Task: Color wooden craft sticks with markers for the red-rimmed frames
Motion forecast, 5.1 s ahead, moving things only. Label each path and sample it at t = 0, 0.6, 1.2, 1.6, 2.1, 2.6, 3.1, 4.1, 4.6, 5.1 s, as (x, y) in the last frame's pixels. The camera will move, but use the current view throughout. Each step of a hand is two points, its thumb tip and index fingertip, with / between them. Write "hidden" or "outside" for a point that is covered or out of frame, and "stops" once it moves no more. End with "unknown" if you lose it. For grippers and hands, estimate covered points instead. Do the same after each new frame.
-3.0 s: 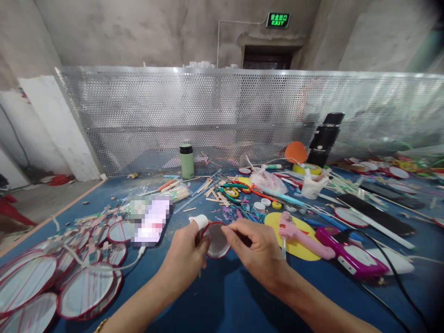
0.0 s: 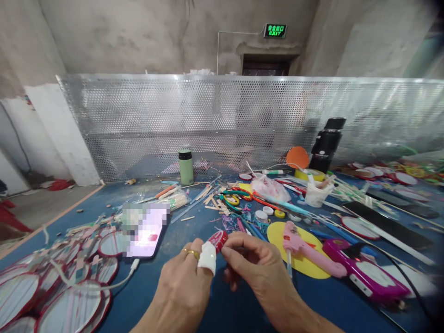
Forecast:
round white frame with red rim: (216, 243) (214, 243) (214, 244) (217, 244) (215, 261) (214, 270) (208, 266) (205, 254) (209, 261) (209, 262)
left hand: (205, 254)/(209, 261) (208, 258)/(217, 249) (203, 254)/(211, 248) (205, 254)/(208, 257) (208, 254)/(205, 274) (214, 254)/(210, 266) (210, 251)/(204, 262) (200, 249)/(197, 250) (203, 255)/(201, 253) (200, 254)/(201, 258)
right hand: (220, 244)/(220, 255) (223, 246)/(227, 259) (221, 245)/(225, 257) (223, 242)/(224, 254) (223, 244)/(230, 254) (232, 244)/(225, 243) (253, 215)/(246, 214) (244, 211)/(244, 217) (258, 200)/(254, 203) (243, 210)/(239, 214)

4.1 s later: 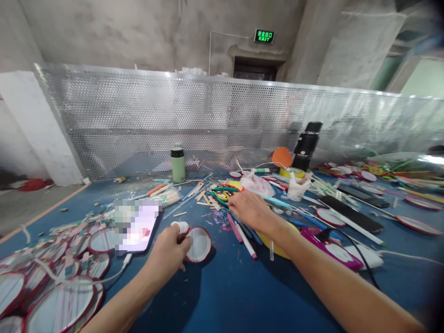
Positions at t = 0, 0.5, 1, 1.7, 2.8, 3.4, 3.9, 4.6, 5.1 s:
round white frame with red rim: (197, 245) (201, 251) (201, 252) (202, 248) (204, 259) (200, 269) (198, 268) (197, 261) (191, 251)
left hand: (192, 240)/(190, 242) (196, 245)/(194, 245) (193, 245)/(193, 249) (190, 243)/(193, 246) (200, 256)/(210, 239) (214, 245)/(209, 250) (210, 243)/(204, 247) (208, 235)/(205, 239) (189, 218)/(189, 214)
right hand: (234, 205)/(233, 210) (246, 194)/(242, 197) (233, 204)/(229, 208) (231, 201)/(227, 203) (219, 231)/(213, 236) (211, 242)/(209, 241) (212, 242)/(206, 243) (213, 241)/(197, 236) (200, 243)/(195, 227)

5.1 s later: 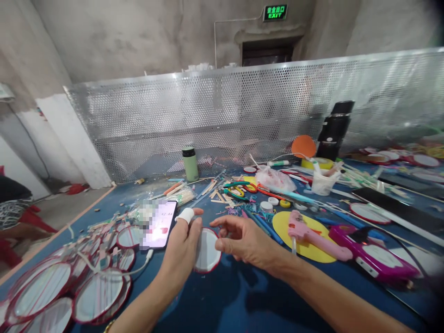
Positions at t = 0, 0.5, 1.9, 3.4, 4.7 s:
round white frame with red rim: (206, 250) (209, 259) (213, 229) (224, 245) (222, 251)
left hand: (202, 217)/(203, 214) (201, 220)/(202, 213) (211, 223)/(204, 238) (216, 240)/(212, 252) (212, 244)/(208, 256)
right hand: (213, 243)/(209, 226) (203, 260)/(199, 250) (219, 237)/(208, 216) (213, 241)/(211, 228) (219, 253)/(215, 238)

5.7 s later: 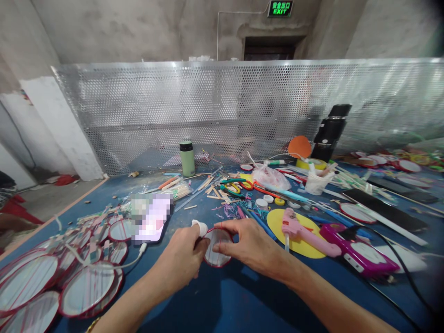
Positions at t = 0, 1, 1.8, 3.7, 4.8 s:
right hand: (215, 247)/(212, 235) (226, 235)/(236, 252) (219, 221)/(233, 238) (232, 256)/(230, 262) (264, 205)/(259, 208)

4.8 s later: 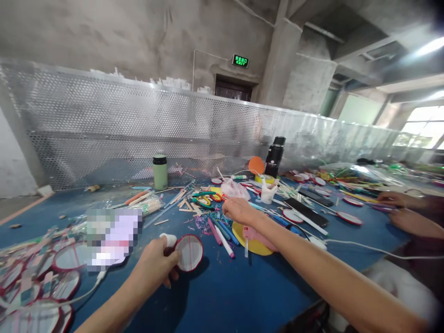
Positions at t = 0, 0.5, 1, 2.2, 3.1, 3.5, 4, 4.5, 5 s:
round white frame with red rim: (189, 253) (189, 251) (189, 252) (197, 252) (197, 251) (200, 256) (200, 258) (199, 250) (204, 262)
left hand: (182, 253)/(179, 257) (181, 252)/(178, 257) (182, 252)/(179, 257) (198, 248)/(198, 254) (198, 246)/(196, 253) (198, 246)/(201, 251) (202, 251)/(200, 256) (197, 244)/(196, 247) (200, 251)/(201, 257)
right hand: (229, 213)/(226, 216) (227, 216)/(226, 221) (226, 218)/(225, 220) (202, 257)/(193, 254) (197, 257)/(192, 261) (195, 242)/(197, 252) (192, 247)/(197, 255) (195, 253)/(198, 258) (210, 232)/(219, 240)

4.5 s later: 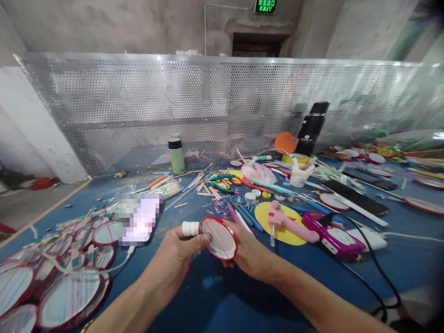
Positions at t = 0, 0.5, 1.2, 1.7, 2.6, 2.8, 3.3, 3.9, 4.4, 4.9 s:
round white frame with red rim: (219, 239) (224, 255) (209, 232) (212, 240) (209, 233) (207, 230) (203, 227) (207, 230) (207, 231) (202, 223)
left hand: (215, 234)/(215, 236) (219, 243)/(220, 248) (204, 225)/(200, 241) (206, 233)/(203, 244) (203, 226)/(197, 239) (202, 225)/(198, 236) (199, 221)/(192, 231) (202, 225)/(194, 236) (201, 224)/(193, 240) (196, 219)/(190, 231)
right hand: (214, 241)/(218, 246) (230, 222)/(240, 231) (230, 225)/(221, 208) (216, 245)/(210, 216) (211, 247)/(200, 229) (211, 242)/(200, 233) (215, 245)/(201, 234) (211, 245)/(207, 232) (214, 247)/(213, 232) (214, 239)/(215, 229)

